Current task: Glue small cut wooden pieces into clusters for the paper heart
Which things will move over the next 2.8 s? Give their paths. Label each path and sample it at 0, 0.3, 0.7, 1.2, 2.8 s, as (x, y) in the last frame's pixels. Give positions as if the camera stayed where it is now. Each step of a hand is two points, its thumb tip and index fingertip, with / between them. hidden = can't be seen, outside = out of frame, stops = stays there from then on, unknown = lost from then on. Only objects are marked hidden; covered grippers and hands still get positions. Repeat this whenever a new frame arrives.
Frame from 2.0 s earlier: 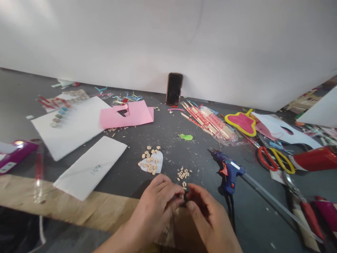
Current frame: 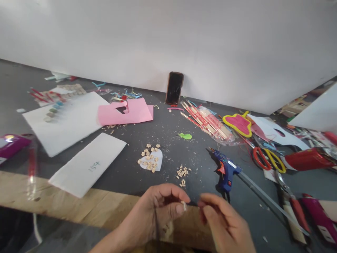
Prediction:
small glued cluster of wooden pieces: (184, 206) (177, 208) (170, 193) (175, 193) hidden
left hand: (188, 206)/(187, 205) (180, 208)/(179, 207) (174, 192)/(173, 192) (172, 192)/(177, 192) (175, 184)/(175, 190)
right hand: (198, 203)/(191, 196) (178, 198)/(176, 206) (245, 202)/(243, 222) unknown

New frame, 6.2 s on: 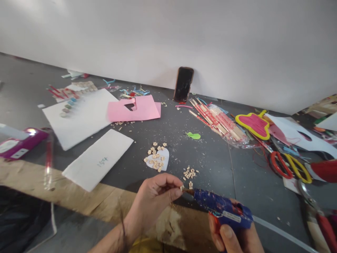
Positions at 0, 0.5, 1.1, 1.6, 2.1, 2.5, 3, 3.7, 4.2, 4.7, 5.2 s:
small glued cluster of wooden pieces: hidden hidden (178, 185) (176, 184) (184, 199) (194, 211) (197, 219) (192, 215) stops
tiny cut wooden piece: (182, 188) (182, 187) (173, 189) (169, 191) hidden hidden hidden hidden hidden hidden hidden
left hand: (182, 192)/(181, 188) (180, 189)/(181, 188) (171, 190)/(174, 189) (166, 190)/(170, 190) (177, 196)/(187, 200) (185, 204)/(194, 211) (187, 208)/(197, 214) (184, 209)/(192, 214) (186, 210)/(192, 215) (184, 208)/(191, 213) (182, 209)/(190, 214)

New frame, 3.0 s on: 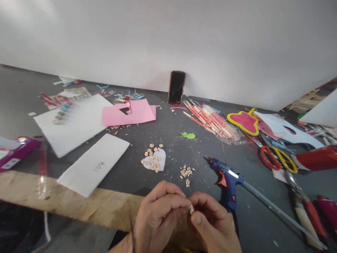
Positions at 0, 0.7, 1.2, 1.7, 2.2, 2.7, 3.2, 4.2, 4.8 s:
small glued cluster of wooden pieces: (192, 209) (187, 207) (186, 207) (187, 206) (186, 206) (186, 204) stops
left hand: (183, 202)/(193, 206) (180, 203)/(187, 206) (182, 203)/(188, 208) (180, 202)/(187, 206) (178, 203)/(186, 207) (180, 204)/(186, 206) (179, 204)/(186, 209) (177, 201)/(183, 204) (176, 199)/(183, 206)
right hand: (192, 211)/(187, 207) (187, 209)/(184, 205) (188, 209)/(183, 205) (188, 209)/(184, 205) (187, 209)/(183, 204) (187, 208)/(183, 203) (186, 208)/(180, 203) (184, 205)/(180, 203) (183, 204)/(179, 204)

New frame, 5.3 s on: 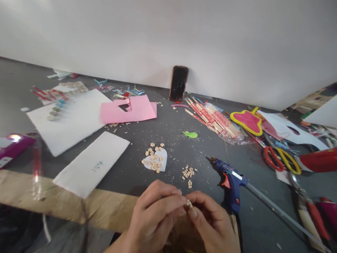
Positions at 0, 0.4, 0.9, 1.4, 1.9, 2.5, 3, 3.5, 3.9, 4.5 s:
small glued cluster of wooden pieces: (189, 204) (182, 194) (184, 201) (184, 201) (184, 201) (184, 201) hidden hidden hidden hidden
left hand: (179, 202)/(187, 203) (168, 190)/(176, 192) (175, 183)/(183, 182) (193, 188)/(200, 185) (218, 208)/(226, 192) (175, 179)/(181, 191) (179, 193)/(190, 186) (182, 197)/(192, 193) (185, 192)/(191, 186) (199, 216)/(195, 225)
right hand: (188, 205)/(183, 202) (189, 196)/(182, 190) (200, 200)/(198, 187) (230, 195)/(225, 189) (226, 200)/(217, 198) (245, 197)/(240, 200) (215, 195)/(209, 193) (194, 193)/(191, 197) (210, 193)/(208, 201) (195, 208)/(196, 207)

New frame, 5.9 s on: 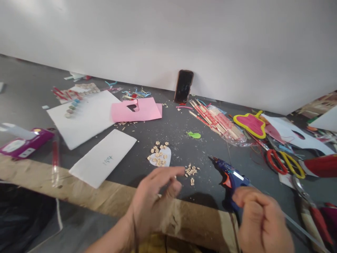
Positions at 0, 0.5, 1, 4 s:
left hand: (179, 183)/(186, 177) (187, 171)/(192, 168) (192, 173)/(194, 182) (161, 173)/(163, 174)
right hand: (247, 200)/(239, 204) (236, 198)/(240, 197) (233, 189)/(237, 191) (235, 178)/(242, 188)

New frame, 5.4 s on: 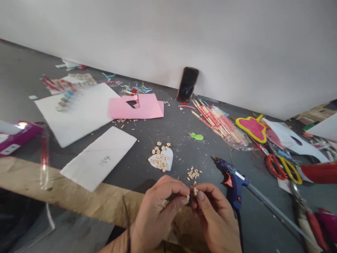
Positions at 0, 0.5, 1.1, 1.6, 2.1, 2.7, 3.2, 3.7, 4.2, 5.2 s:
small glued cluster of wooden pieces: (195, 191) (202, 198) (202, 206) (202, 206) (200, 206) (198, 210) (199, 214) (198, 215) stops
tiny cut wooden piece: (188, 198) (195, 202) hidden hidden hidden hidden hidden hidden hidden hidden
left hand: (184, 195)/(190, 198) (190, 199)/(196, 202) (195, 200)/(203, 207) (192, 201)/(201, 204) (190, 202)/(197, 204) (196, 208)/(192, 188) (198, 209)/(193, 188) (197, 208)/(192, 187) (196, 207)/(192, 186) (195, 205)/(191, 187)
right hand: (197, 192)/(195, 191) (200, 201)/(199, 195) (198, 206)/(198, 203) (199, 208)/(201, 200) (201, 209)/(202, 205) (202, 214)/(197, 200) (197, 217)/(194, 208) (196, 219)/(195, 206) (197, 216)/(196, 206) (196, 216)/(193, 210)

